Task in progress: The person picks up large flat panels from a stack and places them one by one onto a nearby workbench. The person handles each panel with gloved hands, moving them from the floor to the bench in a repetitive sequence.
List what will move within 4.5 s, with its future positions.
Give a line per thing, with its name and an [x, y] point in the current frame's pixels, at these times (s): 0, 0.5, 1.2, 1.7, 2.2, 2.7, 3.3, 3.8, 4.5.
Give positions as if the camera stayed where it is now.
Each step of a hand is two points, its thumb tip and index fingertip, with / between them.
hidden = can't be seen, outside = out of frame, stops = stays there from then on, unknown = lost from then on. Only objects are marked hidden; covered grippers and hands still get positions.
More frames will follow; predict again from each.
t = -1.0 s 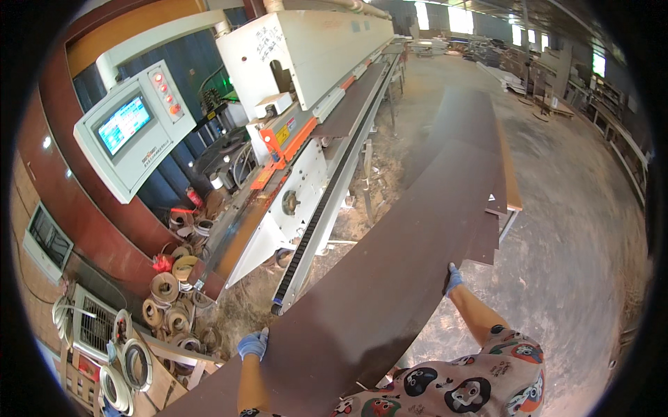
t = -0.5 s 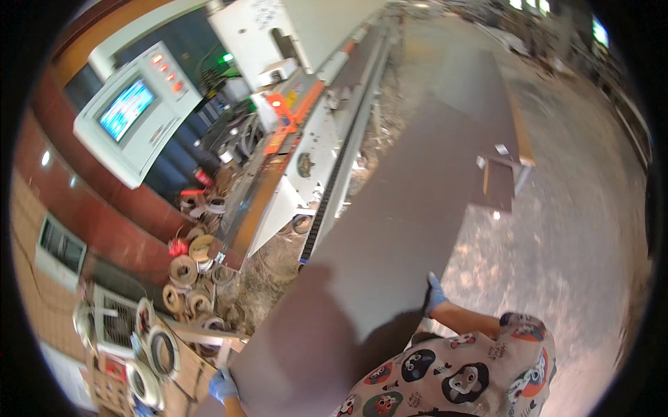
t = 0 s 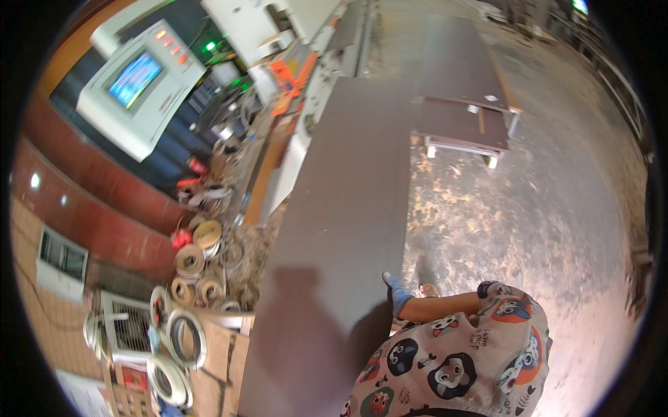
long dark brown panel: [329, 266] [308, 278] [281, 282] [263, 264] [269, 243] [275, 223] [282, 215] [282, 209] [295, 172]
left hand: [242, 416]/outside outside [324, 390]/[315, 380] [313, 386]/[291, 369] [312, 346]/[299, 323] [315, 328]/[303, 304] [324, 273]/[310, 246] [333, 258]/[310, 234] [307, 288]/[285, 282]
right hand: [384, 273]/[372, 283] [364, 283]/[359, 293] [337, 255]/[334, 262] [317, 238]/[322, 242] [314, 236]/[318, 244] [316, 220]/[321, 226] [373, 269]/[370, 274] [482, 286]/[479, 289] [511, 258]/[510, 261]

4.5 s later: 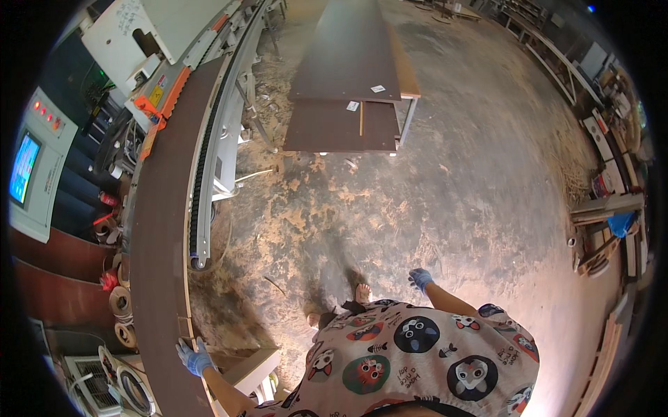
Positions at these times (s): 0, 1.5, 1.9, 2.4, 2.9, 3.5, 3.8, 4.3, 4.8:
long dark brown panel: [159, 229] [158, 196] [168, 166] [160, 189] [156, 170] [164, 146] [181, 111] [206, 86] [206, 86]
left hand: [198, 341]/[179, 339] [191, 326]/[173, 325] [195, 344]/[176, 345] [198, 343]/[176, 341] [195, 307]/[172, 307] [191, 258]/[170, 257] [190, 230]/[171, 229] [278, 160]/[263, 151] [378, 107]/[360, 100]
right hand: [408, 270]/[409, 271] [394, 285]/[397, 284] [394, 274]/[396, 274] [396, 280]/[397, 279] [395, 271]/[396, 270] [373, 258]/[374, 258] [373, 250]/[374, 250] [430, 238]/[429, 242] [477, 183]/[475, 186]

